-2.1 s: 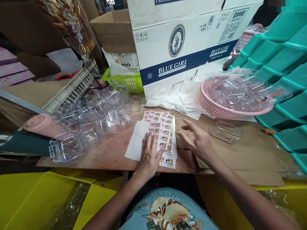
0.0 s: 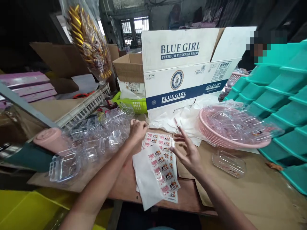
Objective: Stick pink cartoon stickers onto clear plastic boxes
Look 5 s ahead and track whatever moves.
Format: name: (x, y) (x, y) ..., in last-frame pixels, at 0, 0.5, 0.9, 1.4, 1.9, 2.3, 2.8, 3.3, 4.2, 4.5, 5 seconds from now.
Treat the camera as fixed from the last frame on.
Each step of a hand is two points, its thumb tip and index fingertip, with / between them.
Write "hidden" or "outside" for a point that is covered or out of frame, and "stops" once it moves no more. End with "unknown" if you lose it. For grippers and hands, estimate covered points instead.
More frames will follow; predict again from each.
partly used sticker sheet with white backing: (155, 175) (155, 175) (155, 175) (155, 175) (155, 175) (155, 175) (155, 175) (150, 180) (152, 169) (157, 165) (161, 162)
full pink cartoon sticker sheet: (160, 155) (160, 155) (160, 155) (160, 155) (160, 155) (160, 155) (160, 155) (160, 155) (160, 155) (160, 155) (148, 143)
clear plastic box: (140, 123) (156, 150) (161, 153) (157, 156) (156, 157) (156, 158) (160, 158) (204, 158) stops
pink cartoon sticker: (176, 123) (178, 120) (172, 124) (160, 154) (157, 155) (157, 156) (162, 162) hidden hidden hidden hidden
pink cartoon sticker: hidden hidden hidden hidden hidden hidden hidden hidden (151, 153) (159, 146) (157, 143)
left hand: (152, 122)/(151, 124) (153, 142)/(159, 143) (153, 146)/(162, 148) (148, 147)/(156, 149) (147, 148)/(156, 149) (151, 151)/(156, 151) (161, 157)/(163, 156) (143, 162)/(140, 164) (146, 162)/(149, 158) (147, 162)/(148, 159) (158, 159)/(160, 147)
right hand: (170, 145)/(178, 125) (165, 159)/(179, 127) (166, 161)/(175, 131) (175, 174)/(165, 154) (172, 173)/(163, 155) (165, 172)/(161, 154) (165, 170)/(169, 148) (170, 163)/(171, 147) (150, 163)/(147, 160) (162, 145)/(162, 150) (164, 148)/(160, 145)

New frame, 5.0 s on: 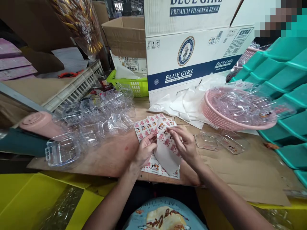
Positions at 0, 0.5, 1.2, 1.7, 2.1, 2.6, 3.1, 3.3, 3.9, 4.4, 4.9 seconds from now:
partly used sticker sheet with white backing: (169, 147) (164, 147) (160, 153) stops
clear plastic box: hidden hidden (128, 123) (148, 125) (158, 132) (156, 134) (157, 139) (157, 139) (156, 139) (156, 139) (197, 142)
pink cartoon sticker: (162, 128) (174, 118) (133, 98) (175, 107) (174, 119) (166, 135) (161, 142) (161, 142) (159, 141) (160, 143) hidden
left hand: (163, 143)/(164, 132) (147, 132)/(151, 132) (131, 128)/(136, 119) (147, 130)/(149, 126) (160, 133)/(164, 129) (160, 139)/(161, 131) (164, 146)/(164, 141) (164, 147)/(165, 141) (162, 147)/(164, 140) (156, 138)/(161, 139) (174, 155)/(175, 143)
right hand: (169, 133)/(166, 130) (174, 127)/(174, 119) (139, 127)/(138, 105) (166, 118)/(174, 104) (173, 128)/(174, 116) (190, 159)/(174, 134) (182, 161)/(169, 142) (182, 159)/(169, 142) (177, 158)/(166, 142) (169, 158)/(168, 138) (199, 153)/(202, 130)

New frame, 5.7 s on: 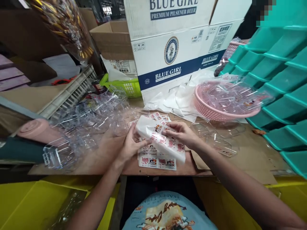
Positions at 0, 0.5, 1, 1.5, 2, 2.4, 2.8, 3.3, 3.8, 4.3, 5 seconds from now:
partly used sticker sheet with white backing: (161, 138) (154, 137) (156, 141) (156, 132) stops
clear plastic box: hidden hidden hidden hidden (130, 120) (154, 118) (156, 126) (154, 134) (153, 135) (153, 136) (151, 137)
pink cartoon sticker: hidden hidden (156, 128) (166, 118) (177, 108) (180, 84) (178, 93) (156, 134) (153, 136) stops
left hand: (151, 140)/(147, 126) (150, 139)/(150, 132) (154, 141)/(153, 134) (158, 136)/(157, 123) (150, 125)/(150, 113) (157, 117)/(157, 121) (156, 128)/(159, 126) (158, 139)/(157, 131) (158, 143)/(158, 135) (158, 142)/(157, 135) (156, 142)/(155, 135)
right hand: (161, 132)/(161, 134) (164, 130)/(164, 127) (155, 136)/(153, 136) (169, 122)/(169, 125) (177, 114)/(177, 114) (164, 139)/(180, 100) (165, 124)/(180, 101) (186, 150)/(164, 133) (183, 147)/(163, 135) (181, 146)/(162, 135) (167, 152)/(159, 135)

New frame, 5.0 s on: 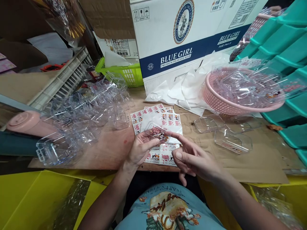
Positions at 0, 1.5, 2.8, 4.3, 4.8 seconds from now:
partly used sticker sheet with white backing: (161, 128) (167, 126) (171, 139) (170, 132) (170, 126)
clear plastic box: (155, 134) (276, 144) stops
pink cartoon sticker: (158, 135) (279, 153) stops
pink cartoon sticker: hidden hidden (161, 121) (164, 118) (166, 98)
left hand: (161, 140)/(160, 132) (163, 124)/(159, 119) (161, 131)/(160, 128) (163, 134)/(168, 122) (127, 123)/(114, 108)
right hand: (175, 154)/(165, 132) (178, 119)/(183, 96) (163, 129)/(159, 127) (172, 123)/(165, 117) (172, 127)/(172, 103)

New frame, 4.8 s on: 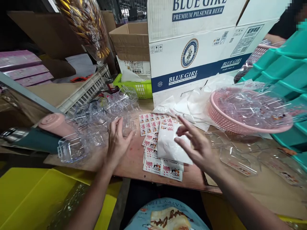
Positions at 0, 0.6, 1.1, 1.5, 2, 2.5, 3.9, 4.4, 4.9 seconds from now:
clear plastic box: (126, 127) (135, 131) (143, 126) (149, 134) (160, 140) (160, 139) (213, 157) (290, 149) (281, 154)
clear plastic box: (126, 130) (137, 140) (152, 148) (152, 148) (152, 148) (152, 148) (152, 148) (152, 148) (158, 150)
pink cartoon sticker: (173, 113) (158, 108) (170, 101) (176, 121) (167, 138) (164, 139) (203, 157) (238, 158) (284, 159)
left hand: (136, 131)/(127, 117) (128, 132)/(127, 122) (133, 131)/(133, 126) (142, 132)/(147, 131) (149, 135)/(157, 133) (149, 135)/(157, 133) (216, 158)/(217, 155) (192, 143)/(192, 136) (155, 146)/(155, 137)
right hand: (177, 139)/(178, 118) (144, 141)/(160, 111) (146, 132)/(171, 104) (179, 146)/(179, 122) (192, 172)/(173, 140) (184, 168)/(169, 141) (230, 162)/(238, 139) (276, 149)/(302, 136) (156, 161)/(156, 141)

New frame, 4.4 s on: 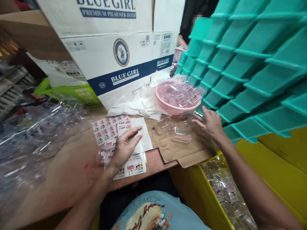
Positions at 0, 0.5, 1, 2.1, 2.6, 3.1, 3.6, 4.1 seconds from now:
partly used sticker sheet with white backing: (134, 135) (134, 135) (134, 135) (128, 151) (134, 151) (124, 150) (120, 147) (120, 147)
clear plastic box: (106, 155) (113, 155) (102, 156) (81, 160) (81, 160) (81, 160) (85, 159) (97, 158)
pink cartoon sticker: (176, 133) (198, 124) stops
pink cartoon sticker: hidden hidden hidden (117, 132) (123, 130) (122, 130) (132, 122) (107, 128)
left hand: (141, 135)/(141, 128) (110, 151)/(108, 142) (99, 157)/(96, 146) (118, 137)/(119, 136) (121, 138)/(125, 135) (119, 125)/(126, 126) (106, 148)/(105, 139) (103, 163)/(90, 153)
right hand: (195, 119)/(204, 106) (115, 166)/(111, 146) (112, 156)/(109, 141) (121, 136)/(121, 134) (125, 130)/(128, 135) (127, 130)/(127, 124) (135, 127)/(135, 128) (98, 163)/(109, 132)

